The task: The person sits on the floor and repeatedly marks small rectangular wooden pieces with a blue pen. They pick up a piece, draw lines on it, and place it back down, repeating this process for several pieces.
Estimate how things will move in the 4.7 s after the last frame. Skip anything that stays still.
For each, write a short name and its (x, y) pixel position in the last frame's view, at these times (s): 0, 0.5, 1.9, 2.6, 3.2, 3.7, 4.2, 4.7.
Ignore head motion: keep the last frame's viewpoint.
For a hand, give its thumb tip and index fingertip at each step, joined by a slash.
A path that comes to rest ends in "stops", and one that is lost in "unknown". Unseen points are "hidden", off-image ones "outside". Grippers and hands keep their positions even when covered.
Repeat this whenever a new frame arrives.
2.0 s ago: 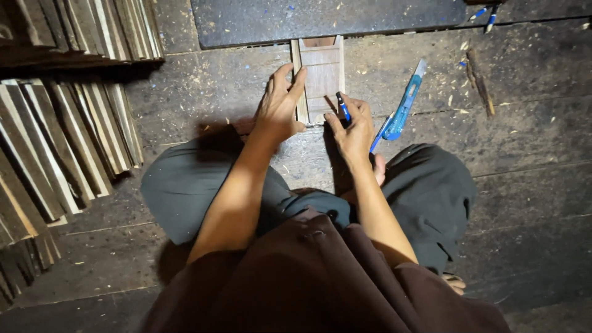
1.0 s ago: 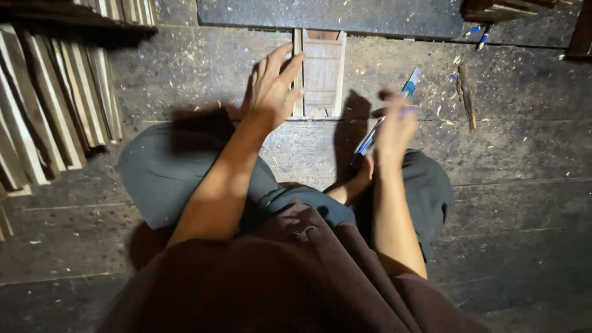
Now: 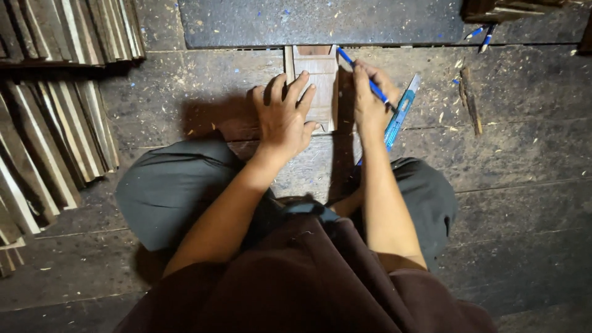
blue pencil with black end: (366, 80) (366, 134) (375, 69) (325, 166) (309, 140) (298, 121) (301, 161) (309, 182)
left hand: (313, 126)/(311, 90) (314, 124)/(313, 92) (314, 125)/(316, 90) (296, 93)/(302, 91) (302, 62)/outside (306, 67)/outside (302, 66)/outside (300, 53)/outside
right hand: (358, 64)/(353, 67) (355, 116)/(352, 123) (362, 58)/(356, 73) (316, 160)/(312, 151) (292, 90)/(293, 92) (301, 135)/(292, 121) (298, 157)/(296, 143) (311, 181)/(303, 163)

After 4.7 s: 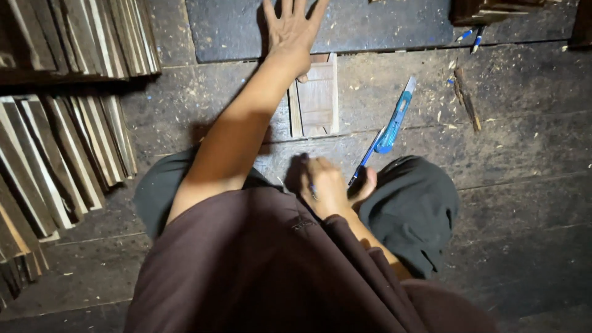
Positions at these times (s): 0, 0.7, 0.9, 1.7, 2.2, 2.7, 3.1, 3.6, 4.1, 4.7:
blue pencil with black end: (311, 182) (353, 84) (348, 78) (333, 55) (338, 31) (365, 56) (342, 69) (341, 28) (352, 154) (324, 172)
left hand: (297, 63)/outside (312, 127)/(307, 90) (312, 126)/(307, 90) (312, 126)/(306, 89) (313, 129)/(303, 90) (308, 124)/(305, 92) (314, 133)/(306, 93) (317, 132)/(304, 89) (306, 121)/(305, 92) (304, 121)/(303, 92)
right hand: (313, 180)/(304, 164) (338, 72)/(342, 71) (331, 67)/(336, 66) (316, 53)/(318, 55) (334, 41)/(339, 33) (345, 57)/(346, 55) (324, 64)/(328, 61) (331, 46)/(335, 43) (345, 143)/(344, 142) (314, 162)/(313, 164)

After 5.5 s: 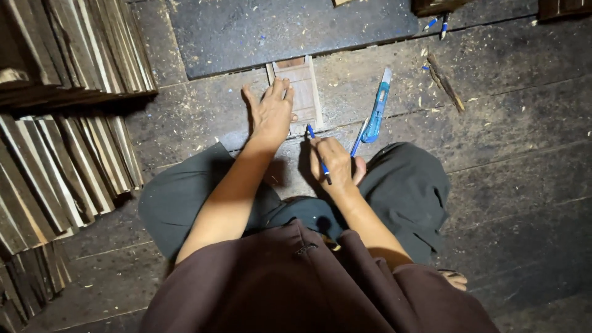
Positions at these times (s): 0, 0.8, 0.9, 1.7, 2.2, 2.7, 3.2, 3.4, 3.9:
blue pencil with black end: (319, 154) (310, 164) (318, 165) (345, 118) (344, 93) (300, 159) (276, 116) (289, 125) (317, 144)
left hand: (293, 119)/(290, 92) (293, 119)/(290, 92) (293, 118)/(290, 92) (294, 117)/(290, 90) (295, 116)/(292, 89) (288, 88)/(288, 90) (278, 61)/(294, 30) (280, 59)/(295, 31) (276, 97)/(262, 75)
right hand: (313, 147)/(311, 146) (298, 157)/(298, 159) (304, 154)/(303, 154) (333, 106)/(334, 109) (329, 85)/(337, 95) (291, 152)/(289, 151) (278, 95)/(274, 93) (277, 111)/(275, 103) (286, 136)/(304, 107)

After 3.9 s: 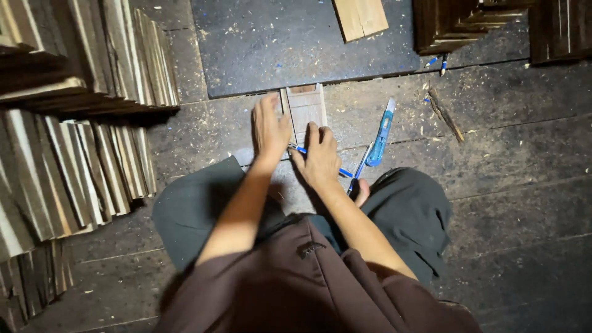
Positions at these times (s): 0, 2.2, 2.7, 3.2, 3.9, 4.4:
blue pencil with black end: (324, 162) (410, 187) (532, 235) outside (536, 75) (371, 166)
thin tapered template with lines: (307, 118) (353, 115) stops
wooden board with reddish center: hidden hidden hidden outside outside (350, 94)
right hand: (295, 152)/(314, 126) (392, 193)/(393, 192) (482, 227)/(483, 211) outside (584, 30)/(521, 54) (405, 122)/(358, 129)

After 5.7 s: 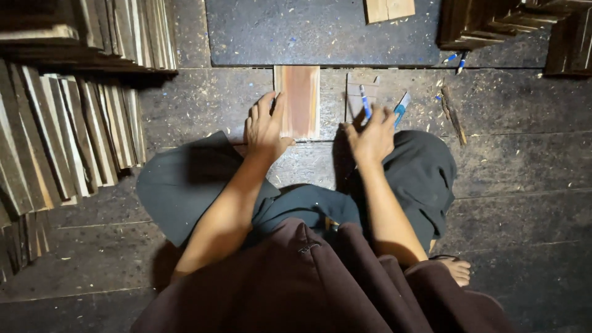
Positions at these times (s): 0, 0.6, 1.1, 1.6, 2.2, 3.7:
blue pencil with black end: (365, 105) (337, 111) (322, 121) (316, 119) (371, 114) (340, 142)
thin tapered template with lines: (361, 102) (325, 106) (300, 106) stops
left hand: (293, 143)/(284, 95) (287, 118)/(277, 92) (295, 135)/(280, 93) (294, 139)/(286, 96) (302, 132)/(300, 101) (300, 131)/(299, 99)
right hand: (343, 128)/(370, 108) (313, 132)/(343, 106) (306, 138)/(321, 118) (304, 133)/(315, 117) (361, 101)/(354, 105) (332, 132)/(331, 140)

